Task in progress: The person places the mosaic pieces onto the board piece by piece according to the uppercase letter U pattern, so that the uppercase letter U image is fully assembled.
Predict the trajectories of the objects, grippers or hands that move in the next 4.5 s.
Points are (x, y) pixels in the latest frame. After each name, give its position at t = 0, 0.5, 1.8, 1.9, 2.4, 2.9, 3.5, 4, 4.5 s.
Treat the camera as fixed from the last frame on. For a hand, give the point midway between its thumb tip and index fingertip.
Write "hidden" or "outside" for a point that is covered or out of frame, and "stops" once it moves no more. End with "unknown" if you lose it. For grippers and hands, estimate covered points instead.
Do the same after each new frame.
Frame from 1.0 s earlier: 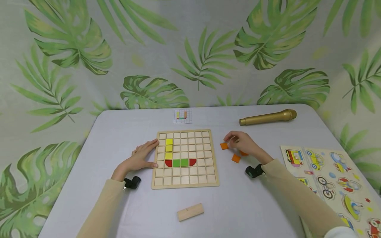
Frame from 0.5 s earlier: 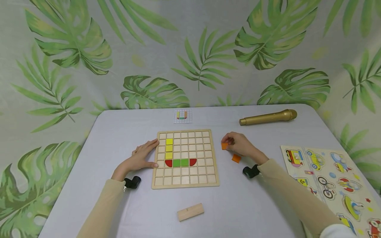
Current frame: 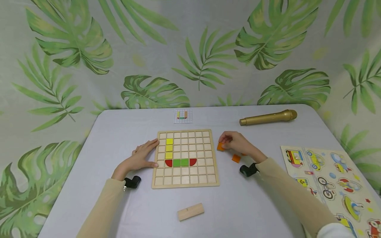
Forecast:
orange square tile: (221, 147) (197, 152) (193, 155) stops
orange square tile: (245, 152) (245, 152) (245, 152) (245, 152) (245, 152) (245, 152) (245, 152) (240, 149) (213, 146)
right hand: (223, 145) (199, 149) (213, 144) (220, 143) (243, 143) (247, 146) (246, 151) (241, 146) (214, 143)

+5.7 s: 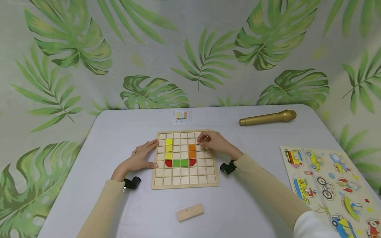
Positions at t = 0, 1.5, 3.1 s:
orange square tile: (236, 159) (236, 159) (211, 144)
right hand: (202, 143) (239, 151) (215, 142)

